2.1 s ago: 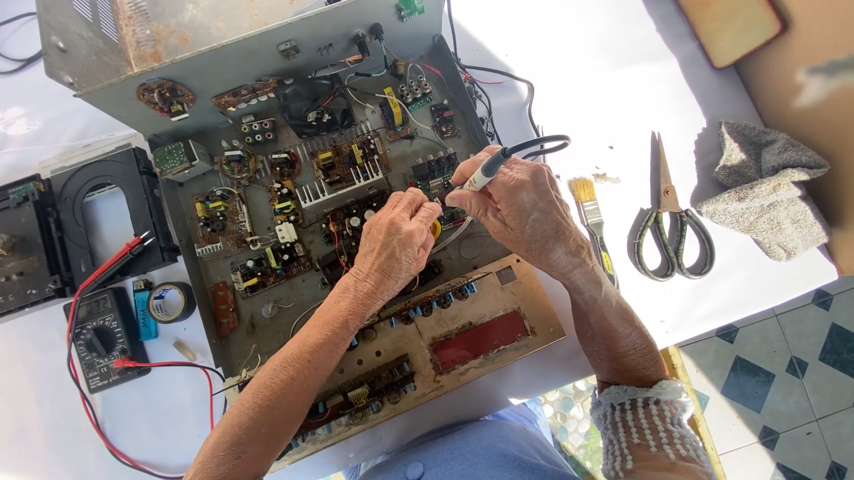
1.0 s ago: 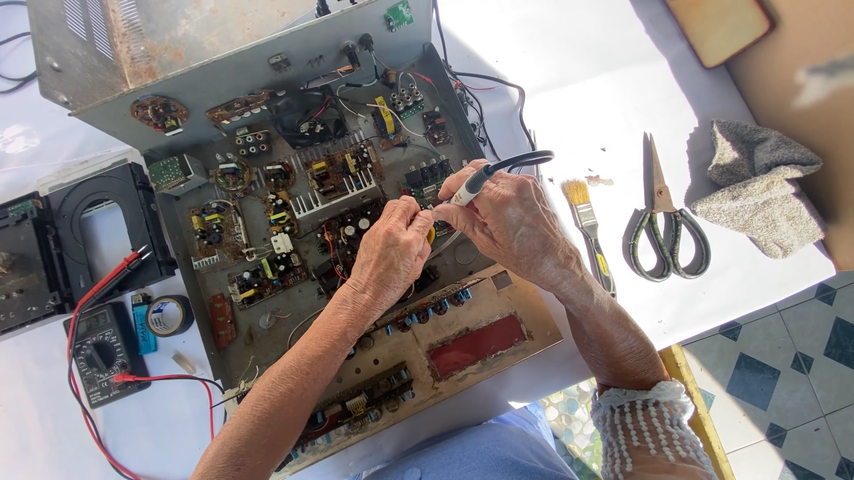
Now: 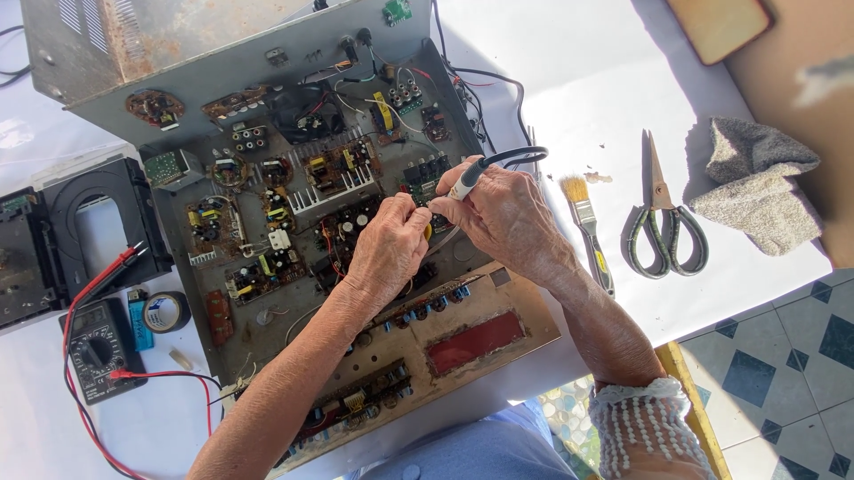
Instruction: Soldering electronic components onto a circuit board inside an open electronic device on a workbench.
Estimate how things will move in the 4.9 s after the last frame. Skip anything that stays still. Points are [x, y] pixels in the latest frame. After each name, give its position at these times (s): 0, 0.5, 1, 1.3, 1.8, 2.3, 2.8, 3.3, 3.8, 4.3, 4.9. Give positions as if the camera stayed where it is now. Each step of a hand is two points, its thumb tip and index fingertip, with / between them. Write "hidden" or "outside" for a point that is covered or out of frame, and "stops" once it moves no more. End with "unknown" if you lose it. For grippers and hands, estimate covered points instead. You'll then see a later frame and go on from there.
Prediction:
white and grey soldering iron: [462, 188] [467, 182] [520, 142] [476, 132] [481, 129] [480, 129] [477, 130] [475, 130] [472, 131] [473, 131] [467, 135]
yellow solder wire spool: [427, 231] [426, 231] [423, 223] [411, 187] [417, 169] hidden hidden hidden hidden hidden hidden
left hand: [425, 231]/[418, 232] [422, 232]/[419, 232] [418, 220]/[427, 211] [401, 184]/[414, 174] [409, 163]/[414, 159] [412, 159]/[419, 163] [424, 161]/[419, 159] [426, 159]/[420, 156] [433, 155]/[423, 151] [430, 156]/[417, 164] [427, 156]/[423, 158]
right hand: [437, 201]/[438, 192] [440, 197]/[442, 190] [482, 147]/[482, 152] [442, 138]/[445, 138] [452, 138]/[457, 137] [451, 142]/[455, 131] [446, 144]/[448, 132] [446, 143]/[447, 132] [441, 146]/[445, 134] stops

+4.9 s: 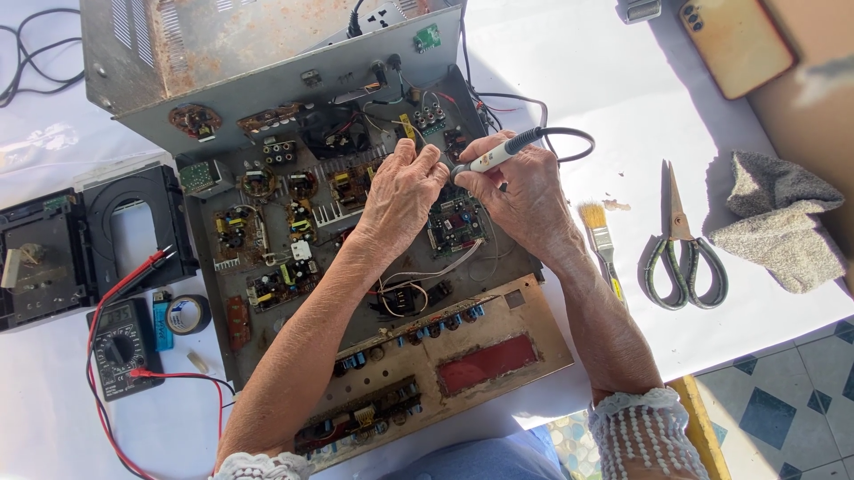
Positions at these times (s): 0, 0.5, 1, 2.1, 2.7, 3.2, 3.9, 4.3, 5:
white and grey soldering iron: [488, 160] [489, 160] [491, 160] [496, 158] [490, 162] [482, 165] [477, 169] stops
left hand: [447, 176]/[443, 178] [435, 181]/[434, 179] [429, 178]/[433, 183] [429, 192]/[435, 193] [423, 204]/[431, 200] [414, 204]/[417, 206] stops

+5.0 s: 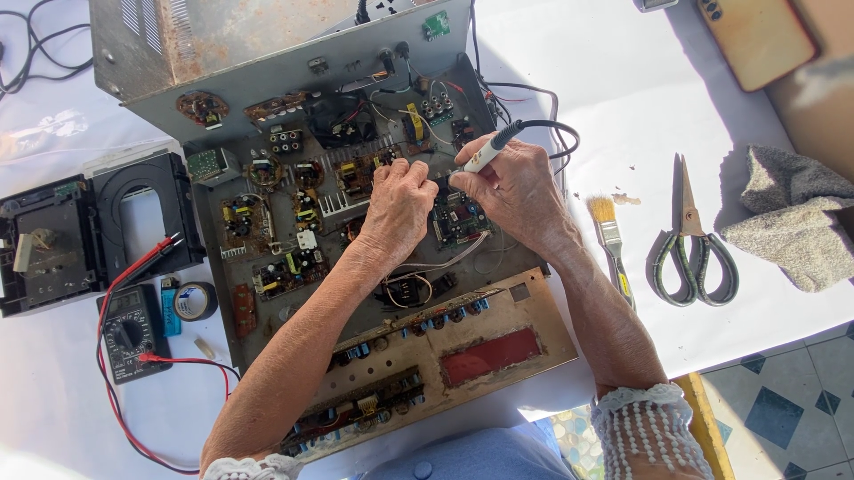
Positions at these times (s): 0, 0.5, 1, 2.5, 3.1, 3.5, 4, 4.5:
white and grey soldering iron: [480, 159] [470, 165] [473, 168] [467, 182] [463, 196] [475, 202] [529, 220] [530, 228]
left hand: [422, 196]/[426, 199] [424, 195]/[425, 201] [427, 198]/[425, 203] [425, 198]/[424, 204] [425, 198]/[424, 201] [425, 199]/[426, 203] [431, 205]/[435, 212] [427, 216]/[431, 222]
right hand: [455, 172]/[458, 160] [445, 177]/[446, 164] [448, 180]/[446, 169] [446, 194]/[446, 179] [445, 210]/[439, 193] [452, 211]/[447, 197] [491, 221]/[497, 210] [489, 222]/[496, 211]

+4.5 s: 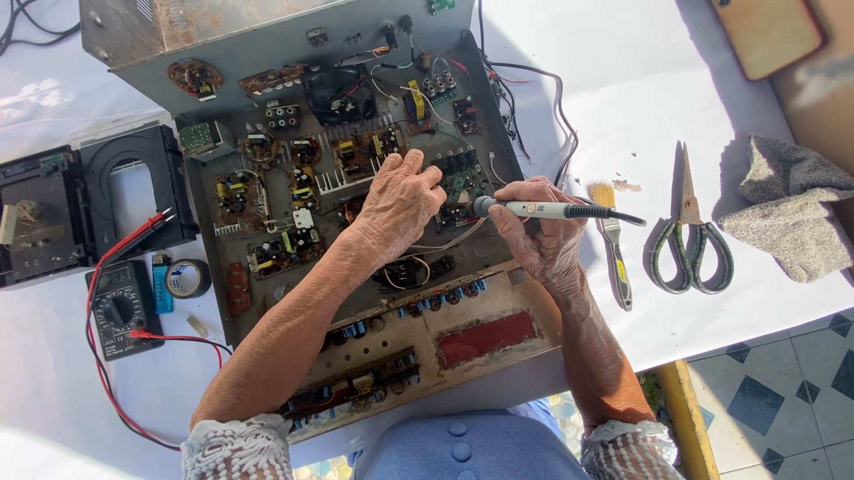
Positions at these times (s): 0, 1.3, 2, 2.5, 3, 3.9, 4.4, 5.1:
white and grey soldering iron: [531, 209] [550, 210] [541, 223] [536, 223] [531, 225] [581, 242] [545, 318] [413, 367]
yellow solder wire spool: hidden [435, 209] hidden hidden hidden hidden [365, 353] [323, 386]
left hand: [426, 197]/[429, 203] [442, 195]/[439, 200] [433, 213]/[443, 207] [434, 213]/[441, 207] [432, 213]/[443, 206] [434, 196]/[443, 190] [358, 353]/[370, 330] [314, 384]/[322, 364]
right hand: [489, 202]/[497, 192] [510, 198]/[520, 192] [502, 216]/[510, 210] [496, 215]/[501, 204] [493, 215]/[497, 202] [547, 229]/[551, 224] [503, 313]/[506, 299] [373, 381]/[369, 364]

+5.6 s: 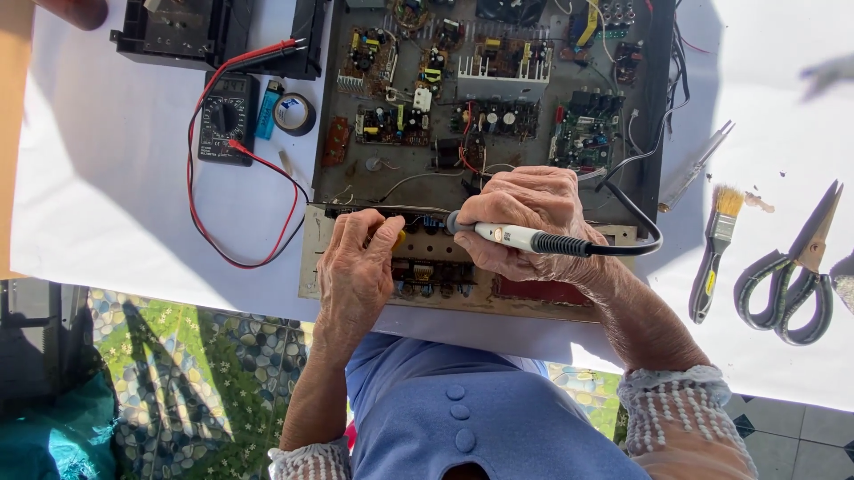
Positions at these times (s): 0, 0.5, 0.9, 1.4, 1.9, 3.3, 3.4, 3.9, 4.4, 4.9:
white and grey soldering iron: [500, 233] [503, 233] [506, 232] [509, 228] [506, 219] [506, 204] [505, 206] [502, 214] [500, 218] [490, 230]
left hand: [387, 236]/[404, 220] [389, 236]/[408, 220] [391, 235]/[412, 217] [393, 236]/[414, 219] [394, 236]/[414, 219] [391, 244]/[415, 229] [392, 243]/[415, 229] [399, 244]/[421, 235] [394, 240]/[414, 228] [399, 232]/[417, 225]
right hand: [457, 233]/[456, 224] [460, 230]/[458, 222] [464, 226]/[462, 221] [462, 226]/[464, 217] [461, 213]/[463, 212] [457, 222]/[467, 202] [456, 224]/[465, 205] [460, 225]/[462, 207] [459, 218]/[461, 210] [460, 224]/[465, 217]

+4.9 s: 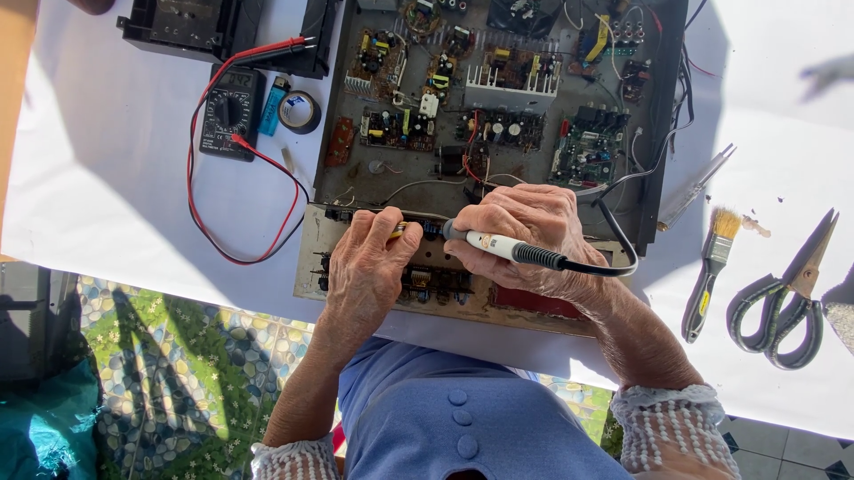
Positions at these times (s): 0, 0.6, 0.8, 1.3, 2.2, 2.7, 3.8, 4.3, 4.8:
white and grey soldering iron: [488, 243] [486, 244] [485, 243] [494, 240] [502, 240] [540, 237] [545, 251] stops
yellow solder wire spool: [396, 232] [393, 234] [394, 236] [393, 239] [401, 237] [422, 243] stops
left hand: [397, 237]/[416, 231] [397, 240]/[416, 231] [397, 243]/[416, 234] [396, 252]/[421, 228] [404, 249]/[424, 232] [429, 250]/[445, 237] [431, 249]/[454, 227] stops
right hand: [460, 235]/[465, 228] [470, 249]/[460, 241] [465, 249]/[459, 236] [465, 246]/[472, 233] [463, 243]/[491, 239] [504, 242]/[528, 233] [510, 256]/[510, 234] stops

